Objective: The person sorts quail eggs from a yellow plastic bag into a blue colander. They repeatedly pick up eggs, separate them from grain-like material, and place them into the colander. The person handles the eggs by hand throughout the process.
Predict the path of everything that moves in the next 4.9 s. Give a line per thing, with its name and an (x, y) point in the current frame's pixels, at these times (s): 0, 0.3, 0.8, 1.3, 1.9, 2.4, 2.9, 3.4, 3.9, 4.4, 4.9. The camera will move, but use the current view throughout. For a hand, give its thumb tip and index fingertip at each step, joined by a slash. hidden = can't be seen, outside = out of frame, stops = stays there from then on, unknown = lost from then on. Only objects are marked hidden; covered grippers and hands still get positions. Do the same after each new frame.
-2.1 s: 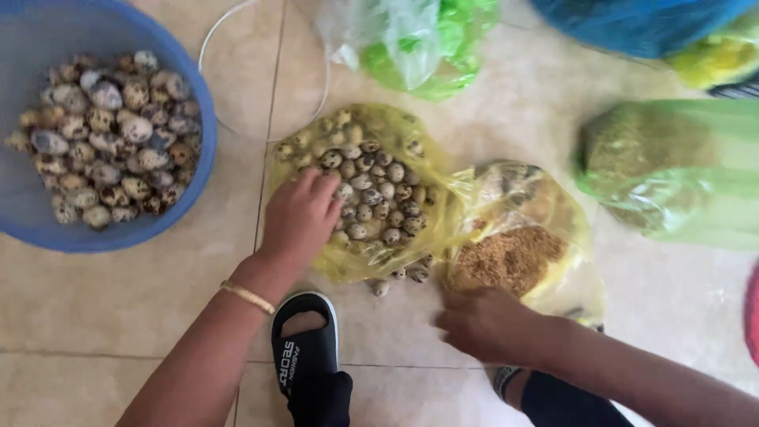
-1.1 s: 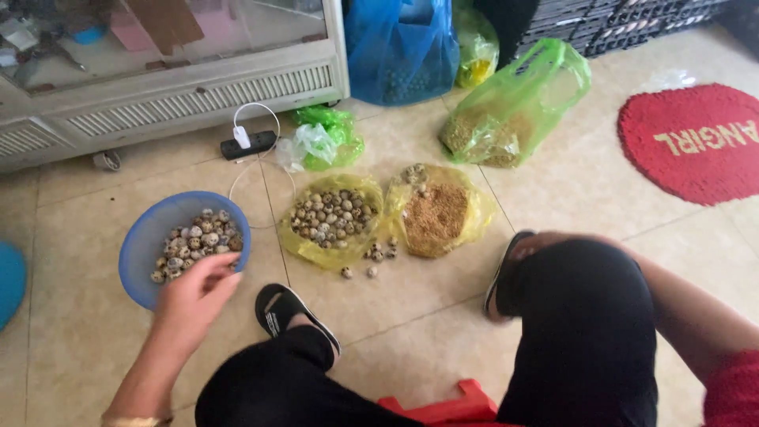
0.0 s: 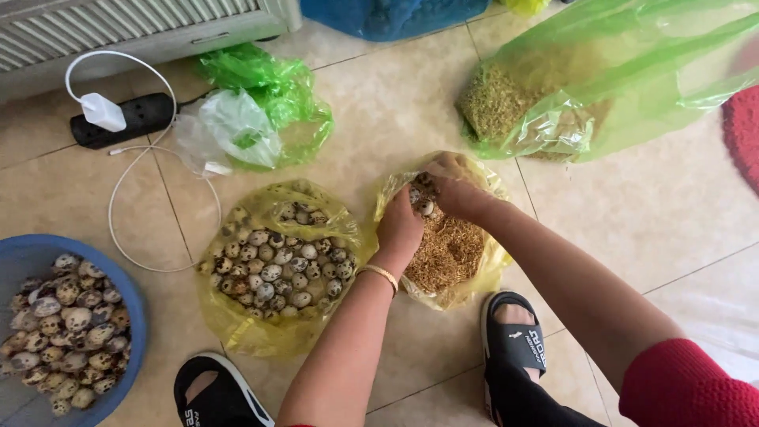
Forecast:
small handful of speckled quail eggs: (426, 208) (432, 219) (441, 237) (436, 236) (441, 233) (438, 237) (416, 265) (276, 280) hidden hidden hidden
small handful of speckled quail eggs: hidden hidden hidden hidden (467, 215) (464, 225) (460, 237) (340, 280) hidden hidden hidden
left hand: (417, 216)/(413, 192) (433, 232)/(428, 217) (438, 239)/(428, 226) (438, 250)/(435, 236) (444, 244)/(435, 239) (446, 243)/(436, 240) (436, 243)/(437, 244) (276, 253)/(290, 251) (267, 264)/(267, 248) (331, 286)/(333, 280) (405, 209)/(403, 201)
right hand: (436, 192)/(429, 173) (456, 200)/(440, 192) (442, 206)/(424, 196) (454, 232)/(443, 226) (465, 201)/(459, 204) (448, 229)/(442, 223) (452, 230)/(448, 228) (332, 279)/(327, 281) (290, 254)/(283, 238) (416, 284)/(414, 286) (410, 193)/(414, 179)

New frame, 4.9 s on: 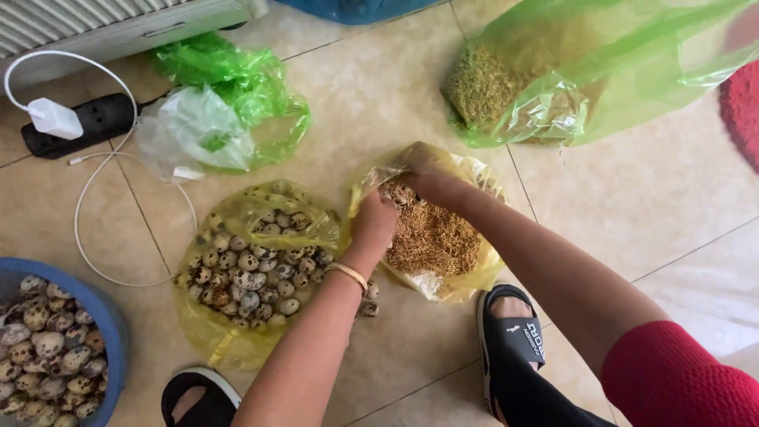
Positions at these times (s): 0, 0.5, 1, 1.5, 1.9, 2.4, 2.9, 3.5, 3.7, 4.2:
handful of speckled quail eggs: hidden hidden hidden hidden (441, 206) (448, 214) (455, 221) (459, 216) (463, 213) (447, 223)
small handful of speckled quail eggs: hidden hidden (391, 200) (396, 206) (400, 211) (385, 196) hidden hidden hidden (389, 231)
left hand: (388, 206)/(387, 198) (395, 199)/(389, 195) (397, 208)/(390, 206) (403, 221)/(402, 200) (404, 229)/(401, 210) (398, 173)/(399, 187) (403, 205)/(410, 200) (397, 207)/(402, 198) (411, 201)/(410, 207) (389, 206)/(410, 208)
right hand: (394, 187)/(398, 172) (403, 208)/(400, 197) (418, 206)/(415, 196) (414, 228)/(420, 222) (446, 201)/(430, 195) (412, 218)/(428, 217) (430, 203)/(433, 206) (451, 192)/(442, 208) (458, 181)/(444, 207) (449, 183)/(428, 221)

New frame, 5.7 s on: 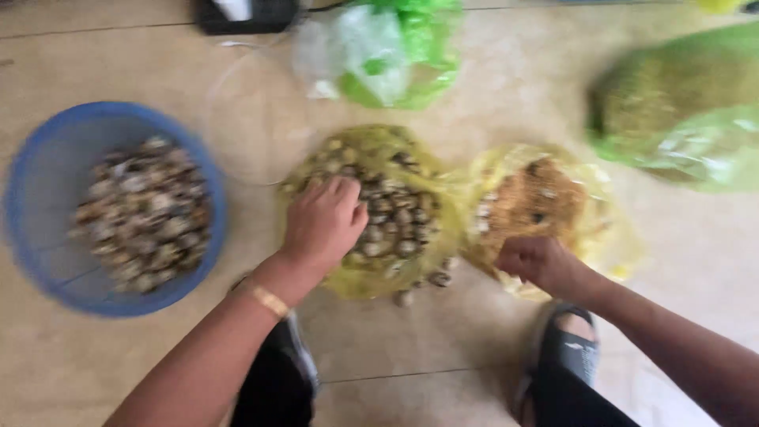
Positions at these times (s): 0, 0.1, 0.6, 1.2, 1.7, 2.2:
left hand: (363, 207)/(352, 207) (425, 238)/(413, 242) (497, 217)/(501, 212) (509, 215)/(501, 205) (520, 188)/(513, 193) (518, 200)/(511, 191)
right hand: (496, 261)/(499, 263) (530, 241)/(530, 241) (533, 238)/(531, 223) (532, 205)/(539, 209) (532, 176)/(534, 183) (516, 196)/(524, 183)

